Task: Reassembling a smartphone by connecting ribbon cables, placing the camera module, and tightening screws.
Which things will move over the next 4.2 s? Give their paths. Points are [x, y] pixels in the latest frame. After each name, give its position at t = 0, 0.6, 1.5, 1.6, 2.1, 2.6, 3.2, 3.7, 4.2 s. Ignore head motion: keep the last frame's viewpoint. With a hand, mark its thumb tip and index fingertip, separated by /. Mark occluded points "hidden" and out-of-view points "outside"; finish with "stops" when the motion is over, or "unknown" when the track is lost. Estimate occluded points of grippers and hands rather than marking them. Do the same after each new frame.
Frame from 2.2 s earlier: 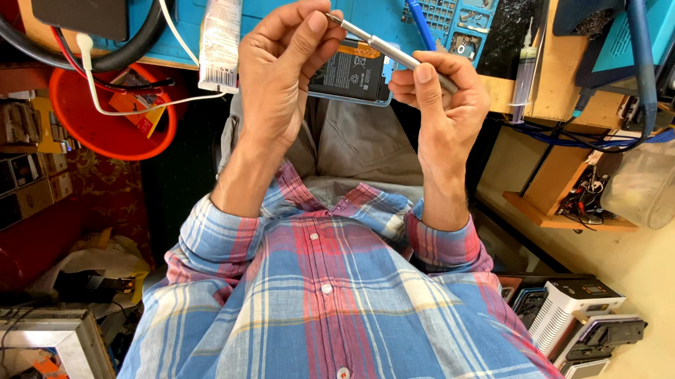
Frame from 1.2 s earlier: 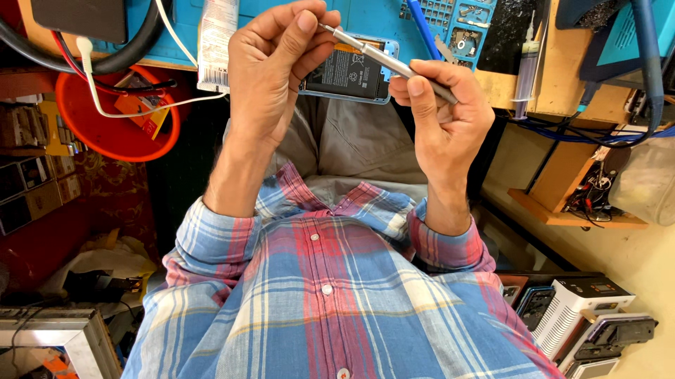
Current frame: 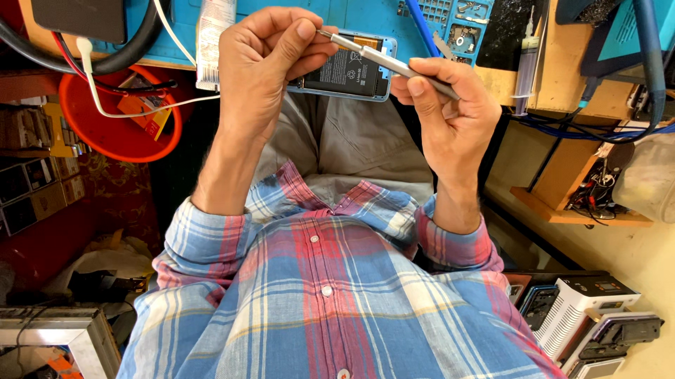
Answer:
silver precision screwdriver: [389, 63] [368, 69] [411, 38] [409, 40] [400, 51] [377, 88] [348, 98] [333, 105] [330, 115]
left hand: [312, 24]/[319, 23] [314, 30]/[318, 28] [286, 0]/outside [285, 3]/[276, 0] [302, 60]/[295, 36] [291, 83]/[264, 47] [266, 121]/[247, 84] [233, 134]/[209, 105] [250, 141]/[227, 112]
right hand: [417, 82]/[420, 64] [387, 79]/[380, 73] [429, 56]/[439, 47] [425, 57]/[436, 46] [416, 68]/[426, 59] [405, 97]/[418, 88] [375, 108]/[393, 90] [354, 121]/[373, 102] [348, 123]/[363, 108]

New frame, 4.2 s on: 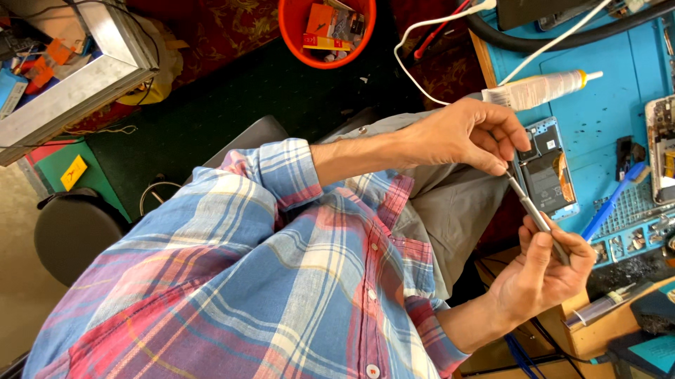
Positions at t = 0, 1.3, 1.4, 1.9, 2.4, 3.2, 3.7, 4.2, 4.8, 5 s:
silver precision screwdriver: [536, 216] [615, 203] [607, 198] [605, 192] [611, 176] [642, 233] [616, 242] [603, 247] [632, 219] [613, 204]
left hand: [506, 175]/[523, 150] [574, 189]/[550, 154] [576, 177]/[547, 154] [576, 174]/[549, 151] [566, 179]/[550, 151] [568, 178]/[573, 161] [556, 188]/[556, 185] [548, 202]/[541, 199] [568, 189]/[552, 150] [573, 182]/[550, 151]
right hand: [549, 234]/[557, 236] [600, 205]/[668, 212] [593, 199]/[657, 203] [591, 194]/[655, 193] [600, 178]/[628, 184] [646, 235]/[674, 267] [620, 250]/[646, 278] [612, 252]/[635, 276] [624, 219]/[663, 242] [603, 204]/[638, 217]

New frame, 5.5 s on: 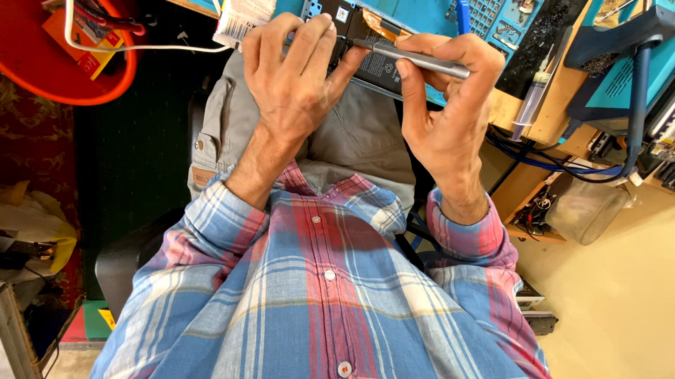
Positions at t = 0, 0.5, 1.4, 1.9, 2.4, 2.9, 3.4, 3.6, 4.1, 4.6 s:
silver precision screwdriver: [409, 57] [405, 53] hidden hidden hidden [435, 29] [416, 86] [402, 112] [386, 139] [389, 146]
left hand: [367, 46]/[331, 29] [365, 44]/[330, 29] [336, 80]/[320, 47] [323, 86]/[315, 61] [315, 49]/[316, 85] [325, 52]/[302, 90] [318, 93]/[328, 70] [321, 101]/[332, 70] [316, 114]/[319, 106] [323, 133]/[319, 122]

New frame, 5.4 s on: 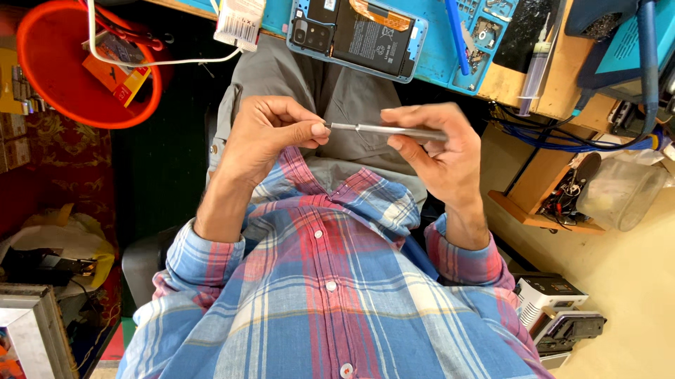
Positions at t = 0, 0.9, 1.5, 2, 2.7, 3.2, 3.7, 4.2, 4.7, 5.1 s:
silver precision screwdriver: [386, 131] [383, 62] [373, 60] [373, 62] [359, 58] [390, 34] [424, 6] outside outside [391, 55]
left hand: [327, 129]/[322, 122] [343, 62]/[344, 78] [341, 61]/[349, 57] [345, 55]/[346, 76] [343, 54]/[343, 78] [349, 58]/[343, 84] [345, 62]/[345, 80] [353, 62]/[348, 86] [359, 97]/[349, 118] [303, 57]/[314, 37]
right hand: [390, 136]/[406, 118] [382, 70]/[414, 43] [374, 67]/[399, 36] [376, 69]/[396, 32] [335, 64]/[391, 61] [333, 39]/[386, 30] [330, 57]/[365, 33] outside outside [405, 73]/[414, 54]

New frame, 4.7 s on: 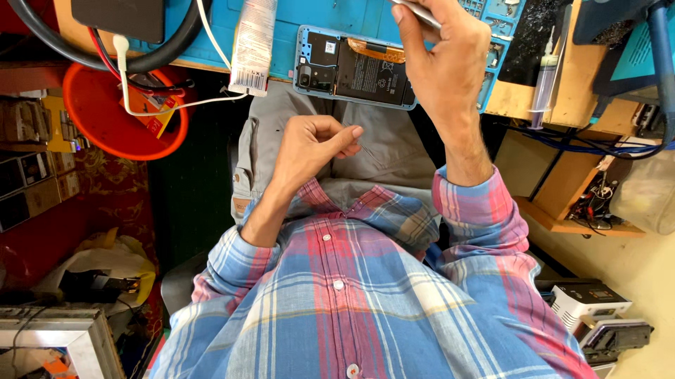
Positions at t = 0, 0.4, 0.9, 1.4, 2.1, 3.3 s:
silver precision screwdriver: [419, 12] [384, 98] [381, 149] [384, 155] [351, 97] [339, 95]
left hand: [361, 129]/[354, 148] [304, 103]/[314, 82] [309, 130]/[318, 126] [320, 143]/[319, 138] [327, 93]/[319, 104] [321, 90]/[321, 99]
right hand: [403, 10]/outside [399, 112]/[405, 96] [393, 162]/[398, 149] [390, 160]/[393, 150] [352, 100]/[370, 78] [346, 96]/[349, 54]

